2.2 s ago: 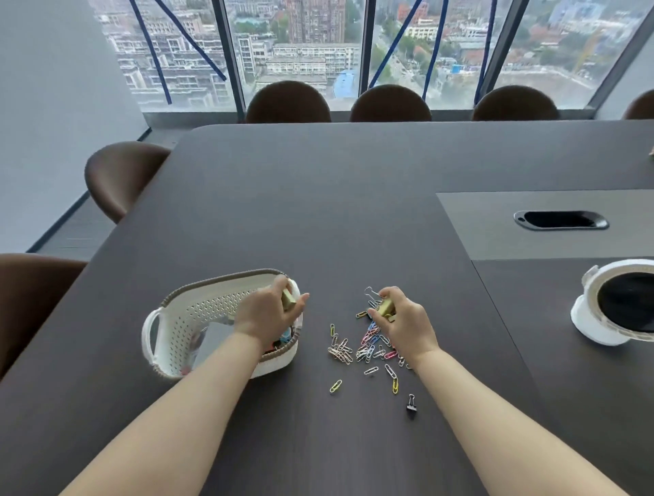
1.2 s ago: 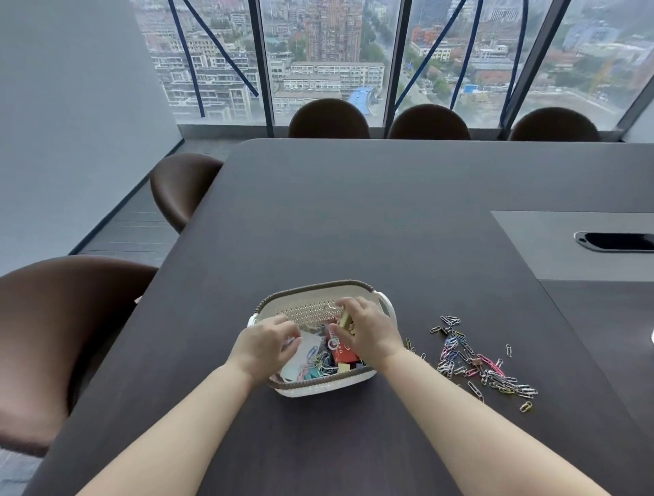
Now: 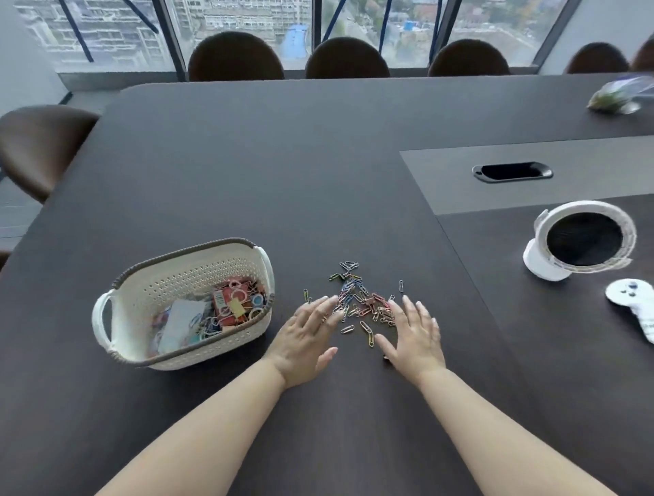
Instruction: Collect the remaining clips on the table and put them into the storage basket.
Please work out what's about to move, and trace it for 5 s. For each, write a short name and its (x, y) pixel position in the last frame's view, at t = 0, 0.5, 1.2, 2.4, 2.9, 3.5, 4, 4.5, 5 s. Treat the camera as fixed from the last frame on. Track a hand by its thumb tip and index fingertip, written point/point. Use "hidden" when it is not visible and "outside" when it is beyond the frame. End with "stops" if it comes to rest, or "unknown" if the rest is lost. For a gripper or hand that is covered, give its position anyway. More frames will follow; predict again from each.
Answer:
bunch of mostly silver paper clips: (345, 304) (345, 304) (353, 280) (340, 310) (335, 314) (193, 283) (151, 304) hidden hidden
bunch of colored paper clips: (372, 306) (372, 306) (364, 288) (365, 301) (373, 305) (261, 260) (215, 290) hidden hidden
left hand: (336, 350)/(338, 315) (357, 329)/(339, 284) (349, 294)/(350, 280) (340, 315)/(329, 319) (343, 315)/(328, 323) (215, 278)/(207, 270) (168, 299)/(168, 299) (258, 301)/(263, 279) (340, 347)/(320, 308)
right hand: (376, 332)/(392, 297) (379, 336)/(409, 290) (368, 300)/(362, 289) (355, 305)/(369, 303) (370, 302)/(386, 318) (249, 248)/(273, 267) (212, 280)/(222, 281) (319, 277)/(322, 261) (383, 338)/(411, 303)

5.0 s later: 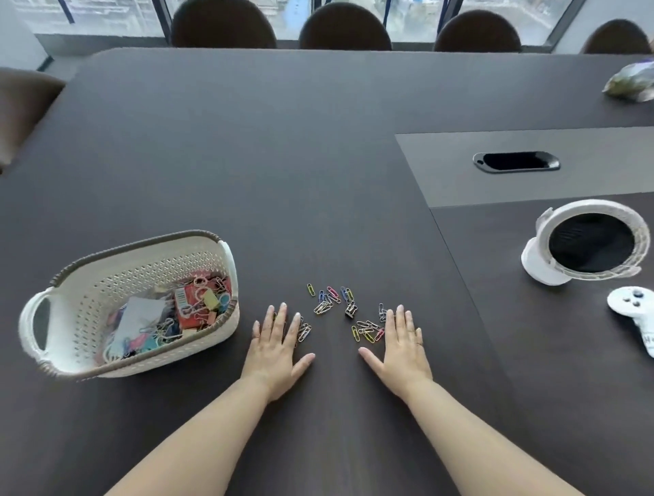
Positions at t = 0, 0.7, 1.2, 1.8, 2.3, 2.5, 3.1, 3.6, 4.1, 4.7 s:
small bunch of mixed clips: (363, 327) (336, 305) (346, 314) (344, 308) (290, 303) (264, 300) (174, 292) hidden hidden hidden
small bunch of silver paper clips: (304, 331) (320, 315) (316, 320) (298, 327) (281, 334) (281, 334) (281, 334) (281, 334) (281, 334) hidden
small bunch of red and silver paper clips: hidden hidden hidden (327, 309) (327, 309) (327, 309) (327, 309) (327, 309) (327, 309) (328, 330)
left hand: (312, 355)/(295, 308) (316, 310)/(319, 304) (321, 320)/(313, 308) (320, 322)/(297, 331) (257, 277)/(237, 300) (164, 269)/(148, 295) (118, 317)/(121, 312) (235, 329)/(249, 303) (300, 360)/(285, 314) (298, 329)/(306, 323)
right hand: (362, 344)/(395, 306) (338, 314)/(341, 304) (341, 316)/(350, 306) (349, 295)/(366, 326) (291, 252)/(316, 278) (206, 246)/(232, 273) (170, 281)/(183, 285) (324, 293)/(328, 260) (344, 342)/(367, 308) (330, 332)/(324, 329)

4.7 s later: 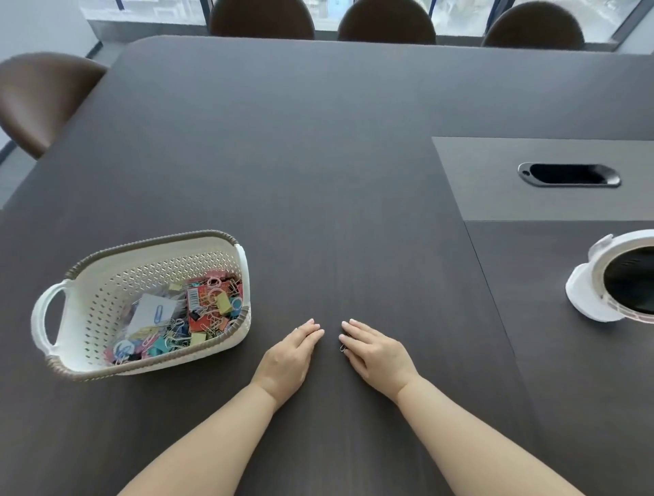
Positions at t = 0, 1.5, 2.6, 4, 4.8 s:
small bunch of red and silver paper clips: (342, 348) (361, 356) hidden hidden hidden
silver paper clips: hidden hidden (293, 376) (293, 376) (308, 365)
left hand: (311, 343)/(320, 336) (319, 348)/(300, 352) (189, 308)/(166, 326) (293, 381)/(296, 361) (312, 361)/(305, 351)
right hand: (345, 350)/(339, 345) (351, 366)/(362, 345) (244, 292)/(276, 313) (380, 378)/(384, 363) (366, 359)/(369, 359)

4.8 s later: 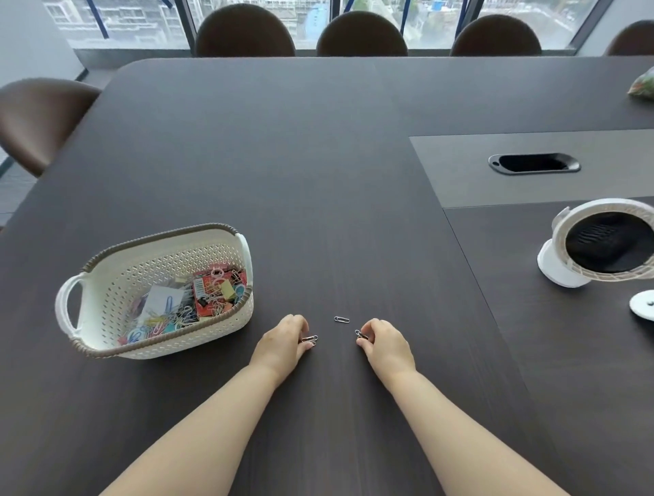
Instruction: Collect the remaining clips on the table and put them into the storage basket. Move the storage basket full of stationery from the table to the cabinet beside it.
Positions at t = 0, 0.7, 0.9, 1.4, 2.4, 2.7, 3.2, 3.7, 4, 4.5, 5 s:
silver paper clip: (341, 319) (341, 319) (341, 319) (341, 319) (344, 320) (342, 320) (343, 322) (298, 294) (167, 278) hidden hidden
left hand: (312, 338)/(305, 330) (308, 332)/(302, 332) (306, 336)/(299, 335) (297, 350)/(297, 349) (339, 311)/(328, 330) (338, 312)/(333, 320) (343, 328)/(339, 323) (290, 290)/(282, 289) (157, 278)/(154, 270) (132, 304)/(140, 306) (107, 321)/(49, 279)
right hand: (361, 333)/(364, 334) (356, 368)/(369, 359) (362, 336)/(368, 338) (390, 347)/(376, 344) (402, 330)/(390, 327) (401, 323)/(410, 339) (395, 334)/(410, 346) (350, 296)/(356, 315) (196, 247)/(199, 258) (205, 297)/(196, 266) (225, 291)/(242, 239)

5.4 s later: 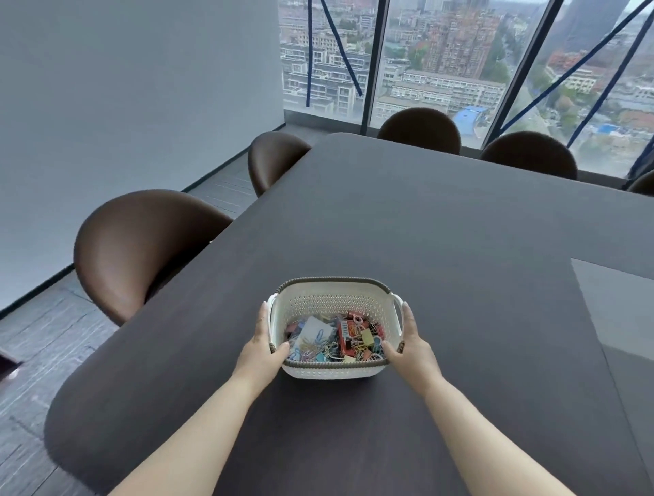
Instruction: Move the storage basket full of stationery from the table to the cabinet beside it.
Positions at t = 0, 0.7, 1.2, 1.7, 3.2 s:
white perforated storage basket: (334, 327) (55, 353) outside outside outside
left hand: (286, 343)/(264, 299) outside outside outside outside
right hand: (383, 342)/(407, 299) (127, 345)/(134, 280) outside outside outside

